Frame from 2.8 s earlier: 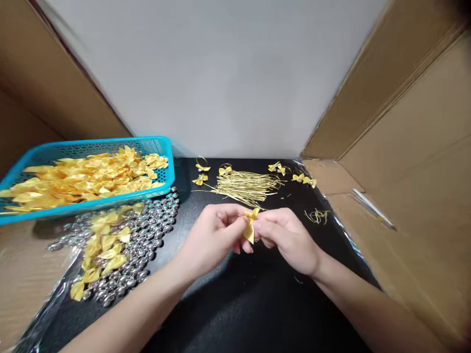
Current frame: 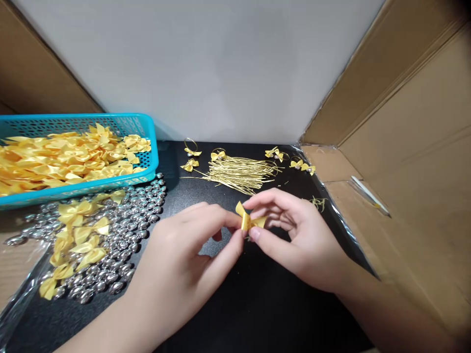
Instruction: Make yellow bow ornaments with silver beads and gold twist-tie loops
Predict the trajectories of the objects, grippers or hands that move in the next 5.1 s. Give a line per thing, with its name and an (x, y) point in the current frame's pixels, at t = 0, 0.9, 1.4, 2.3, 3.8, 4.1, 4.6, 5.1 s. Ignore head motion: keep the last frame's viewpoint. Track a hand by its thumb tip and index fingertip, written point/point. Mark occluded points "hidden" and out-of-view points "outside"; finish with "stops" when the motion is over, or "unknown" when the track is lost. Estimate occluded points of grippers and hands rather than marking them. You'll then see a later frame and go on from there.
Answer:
yellow ribbon bow with silver bead and gold tie: (247, 221) (244, 216) (243, 215) (248, 227) (243, 225) (244, 233) (249, 230) (248, 225)
left hand: (240, 232)/(239, 238) (238, 228)/(242, 234) (240, 227)/(241, 235) (237, 228)/(243, 239) (239, 228)/(244, 231) (243, 232)/(242, 248) (241, 234)/(235, 247) (242, 226)/(234, 244)
right hand: (246, 236)/(242, 213) (243, 240)/(244, 214) (244, 221)/(244, 221) (257, 225)/(253, 228) (259, 217)/(253, 230) (255, 226)/(254, 244) (254, 224)/(262, 229) (251, 223)/(261, 227)

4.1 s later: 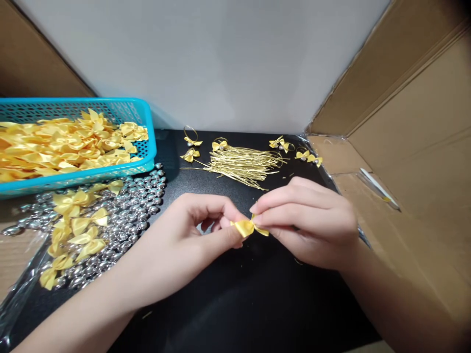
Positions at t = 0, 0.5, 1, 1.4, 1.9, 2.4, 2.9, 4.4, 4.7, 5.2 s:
yellow ribbon bow with silver bead and gold tie: (249, 227) (255, 223) (254, 219) (258, 223) (261, 224) (269, 241) (258, 223) (264, 230) (268, 232) (272, 233)
left hand: (247, 226)/(247, 243) (246, 228)/(239, 243) (247, 220)/(238, 239) (240, 227)/(254, 225) (238, 225)/(252, 231) (240, 238)/(263, 254) (236, 231)/(246, 240) (237, 241)/(248, 250) (238, 251)/(255, 261) (246, 243)/(258, 255)
right hand: (261, 220)/(260, 239) (261, 218)/(270, 224) (257, 216)/(269, 221) (257, 217)/(267, 224) (265, 217)/(274, 230) (263, 245)/(282, 240) (257, 232)/(255, 246) (273, 235)/(266, 254) (278, 235)/(265, 250) (273, 247)/(267, 247)

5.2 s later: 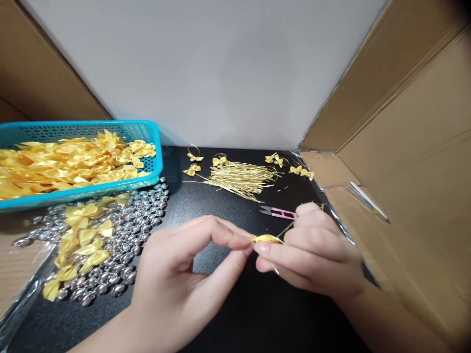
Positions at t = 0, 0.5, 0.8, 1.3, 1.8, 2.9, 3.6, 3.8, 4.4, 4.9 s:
yellow ribbon bow with silver bead and gold tie: (263, 239) (263, 244) (265, 243) (263, 241) (260, 236) (262, 238) (257, 250) (261, 258) (265, 250) (265, 268)
left hand: (241, 249)/(251, 257) (245, 251)/(253, 260) (243, 254)/(257, 263) (242, 247)/(251, 255) (241, 243)/(245, 250) (240, 254)/(250, 258) (245, 242)/(245, 253) (246, 249)/(246, 263) (243, 255)/(255, 266) (250, 266)/(256, 292)
right hand: (263, 250)/(258, 251) (271, 255)/(263, 265) (268, 251)/(263, 263) (267, 259)/(259, 264) (264, 247)/(267, 261) (270, 250)/(261, 259) (268, 241)/(254, 217) (261, 241)/(265, 247) (262, 255)/(266, 247) (263, 257)/(293, 258)

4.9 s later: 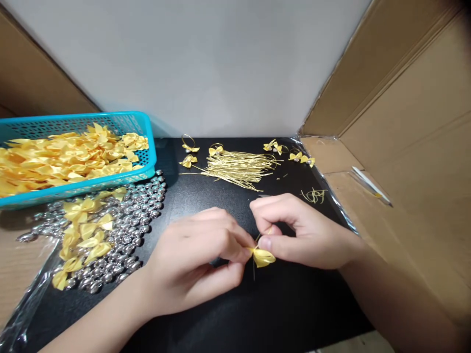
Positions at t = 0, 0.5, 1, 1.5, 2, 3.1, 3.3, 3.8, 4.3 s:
yellow ribbon bow with silver bead and gold tie: (259, 255) (250, 230) (248, 226) (248, 229) (240, 223) (262, 247) (264, 247) (251, 227) (234, 218)
left hand: (244, 254)/(248, 279) (237, 241)/(237, 250) (230, 236)/(231, 247) (233, 242)/(233, 253) (233, 216)/(218, 228) (240, 252)/(245, 260) (241, 252)/(245, 264) (233, 245)/(233, 252) (238, 221)/(234, 212)
right hand: (257, 244)/(288, 244) (249, 247)/(247, 245) (254, 237)/(249, 246) (250, 241)/(247, 253) (246, 241)/(245, 233) (250, 236)/(276, 227) (252, 236)/(280, 227) (250, 251)/(246, 243) (242, 222)/(237, 226)

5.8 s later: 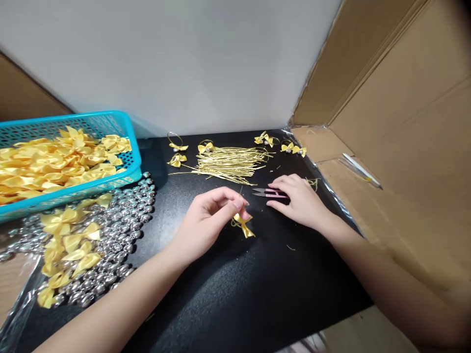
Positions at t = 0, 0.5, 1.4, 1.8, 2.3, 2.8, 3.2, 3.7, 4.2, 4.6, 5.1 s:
yellow ribbon bow with silver bead and gold tie: (242, 225) (229, 241) (220, 227) (213, 224) (213, 228) (201, 206) (220, 243) (231, 224) (237, 215) (244, 219) (253, 235)
pink thread snips: (272, 193) (276, 185) (262, 217) (279, 207) (248, 236) (280, 221) (300, 170) (345, 117) hidden outside (328, 79)
left hand: (244, 203)/(244, 209) (243, 213)/(245, 221) (244, 218)/(248, 230) (221, 192)/(225, 199) (218, 183)/(218, 188) (180, 175)/(182, 178) (224, 195)/(225, 201) (248, 201)/(250, 204) (240, 204)/(248, 206) (249, 210)/(256, 211) (255, 231)/(267, 226)
right hand: (268, 201)/(268, 188) (281, 185)/(277, 192) (270, 213)/(276, 226) (265, 219)/(274, 220) (230, 248)/(239, 243) (248, 240)/(277, 233) (263, 184)/(285, 200) (246, 151)/(302, 160) unknown

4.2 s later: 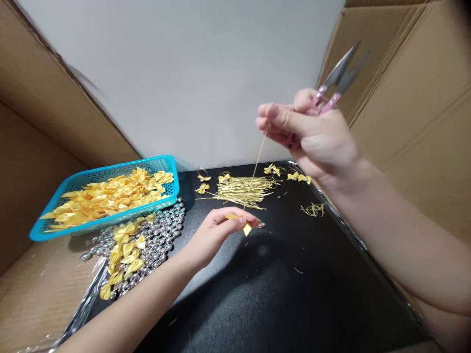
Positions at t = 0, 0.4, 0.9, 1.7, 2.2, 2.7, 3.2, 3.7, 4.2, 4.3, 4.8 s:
yellow ribbon bow with silver bead and gold tie: (244, 224) (251, 231) (261, 251) (266, 255) (256, 249) (257, 246) (258, 247) (261, 247) (258, 249) stops
pink thread snips: (333, 89) (336, 68) (314, 129) (259, 162) (283, 236) (276, 252) (280, 250) (283, 250) (282, 246) (281, 247) (280, 241)
left hand: (248, 220)/(254, 222) (257, 227)/(262, 228) (261, 245)/(272, 243) (270, 262)/(275, 250) (260, 245)/(268, 242) (259, 245)/(268, 237) (257, 247)/(262, 241) (260, 249)/(266, 249) (261, 253)/(267, 248) (263, 254)/(270, 246) (258, 246)/(263, 247)
right hand: (264, 107)/(309, 118) (279, 83)/(313, 89) (283, 139)/(302, 137) (255, 171)/(258, 169) (280, 245)/(284, 240) (259, 253)/(261, 252) (263, 251)/(271, 256) (263, 252)/(271, 260) (262, 254)/(267, 258) (263, 256)/(269, 260) (266, 252)/(270, 247)

